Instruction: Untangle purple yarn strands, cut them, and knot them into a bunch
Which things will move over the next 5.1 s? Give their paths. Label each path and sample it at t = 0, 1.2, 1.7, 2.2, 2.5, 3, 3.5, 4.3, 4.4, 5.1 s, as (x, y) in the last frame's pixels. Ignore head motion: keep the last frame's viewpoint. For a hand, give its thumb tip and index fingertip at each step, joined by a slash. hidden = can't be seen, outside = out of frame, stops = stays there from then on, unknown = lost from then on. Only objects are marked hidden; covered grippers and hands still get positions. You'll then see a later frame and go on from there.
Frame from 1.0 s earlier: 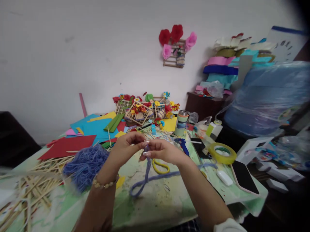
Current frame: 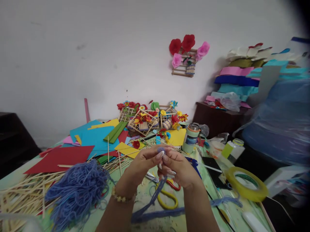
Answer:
long bundle of purple yarn strands: (150, 204) (148, 189) (151, 187) (152, 186) (152, 186) (151, 186) (153, 210) stops
left hand: (163, 154)/(171, 155) (164, 149)/(163, 156) (165, 147)/(166, 155) (166, 148)/(163, 160) (166, 147)/(162, 161) (164, 148)/(161, 160) (160, 147)/(159, 158) (158, 153)/(161, 156) (159, 151)/(161, 156) (165, 148)/(163, 157)
right hand: (163, 155)/(162, 165) (166, 147)/(161, 142) (172, 146)/(170, 146) (170, 148)/(168, 148) (169, 148)/(168, 149) (169, 149)/(167, 149) (169, 150)/(165, 148) (161, 155)/(164, 150) (161, 153)/(164, 151) (161, 153)/(160, 143)

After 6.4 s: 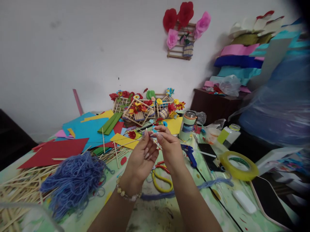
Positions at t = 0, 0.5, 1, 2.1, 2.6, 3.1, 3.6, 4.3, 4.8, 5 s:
left hand: (148, 132)/(150, 139) (151, 136)/(151, 145) (152, 133)/(149, 144) (152, 135)/(152, 144) (150, 132)/(151, 142) (155, 138)/(154, 141) (135, 128)/(138, 130) (143, 134)/(148, 130) (136, 129)/(140, 129) (140, 129)/(142, 134)
right hand: (156, 135)/(153, 134) (156, 134)/(151, 137) (157, 133)/(151, 134) (152, 137)/(147, 134) (151, 135)/(148, 139) (155, 136)/(153, 139) (157, 134)/(156, 133) (148, 138)/(152, 133) (153, 138)/(156, 136) (155, 144)/(156, 144)

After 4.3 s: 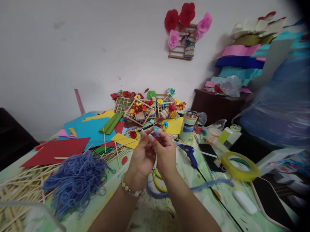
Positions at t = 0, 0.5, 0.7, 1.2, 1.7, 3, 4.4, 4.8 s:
left hand: (145, 134)/(150, 130) (138, 129)/(142, 129) (142, 129)/(144, 134) (152, 132)/(150, 142) (153, 132)/(151, 143) (153, 133)/(152, 143) (151, 133)/(146, 129) (151, 130)/(146, 129)
right hand: (150, 137)/(154, 132) (155, 138)/(158, 136) (157, 144)/(158, 144) (155, 134)/(156, 134) (156, 132)/(157, 134) (154, 134)/(151, 136) (154, 136)/(155, 130) (152, 143)/(150, 141)

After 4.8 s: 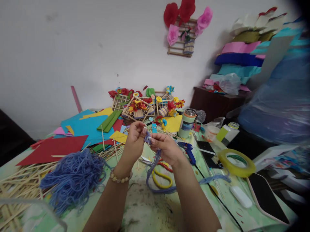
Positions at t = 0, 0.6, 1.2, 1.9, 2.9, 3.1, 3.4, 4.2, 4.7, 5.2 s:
long bundle of purple yarn strands: (152, 191) (153, 190) (154, 190) (154, 191) (156, 186) (157, 187) (158, 185) (158, 184) (159, 183) (161, 181)
left hand: (149, 127)/(145, 126) (152, 131)/(151, 128) (153, 132)/(152, 136) (144, 127)/(142, 130) (150, 138)/(152, 135) (149, 137)/(149, 135) (146, 138)/(145, 136) (151, 151)/(151, 154) (168, 145)/(167, 146) (173, 147)/(166, 158)
right hand: (150, 140)/(148, 138) (156, 133)/(154, 131) (153, 135)/(152, 132) (153, 138)/(151, 138) (162, 133)/(162, 142) (164, 132)/(165, 142) (166, 131)/(167, 141) (172, 127)/(171, 137) (171, 127)/(170, 138) (188, 120)/(185, 130)

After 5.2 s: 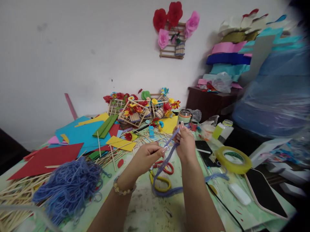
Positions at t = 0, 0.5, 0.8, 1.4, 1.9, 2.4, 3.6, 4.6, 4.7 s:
long bundle of purple yarn strands: (155, 186) (155, 183) (154, 182) (153, 181) (150, 179) (151, 181) (154, 180) (153, 178) (152, 178)
left hand: (166, 149)/(161, 161) (164, 155)/(162, 161) (162, 152)/(155, 162) (161, 161)/(151, 172) (158, 149)/(152, 161) (168, 152)/(160, 166) (152, 138)/(151, 150) (139, 130)/(141, 142) (136, 129)/(138, 141)
right hand: (180, 121)/(178, 131) (177, 124)/(177, 132) (173, 123)/(176, 136) (166, 124)/(172, 135) (166, 128)/(174, 137) (171, 130)/(179, 138) (170, 128)/(179, 138) (164, 129)/(174, 140) (162, 130)/(173, 141)

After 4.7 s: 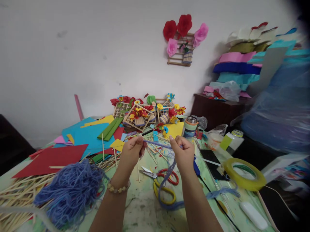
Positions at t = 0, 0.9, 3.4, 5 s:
long bundle of purple yarn strands: (160, 190) (160, 187) (159, 155) (133, 147)
left hand: (144, 135)/(145, 147) (163, 148)/(160, 144) (108, 139)/(103, 141) unknown
right hand: (171, 138)/(181, 150) (172, 136)/(182, 146) (177, 136)/(181, 147) (189, 130)/(187, 140)

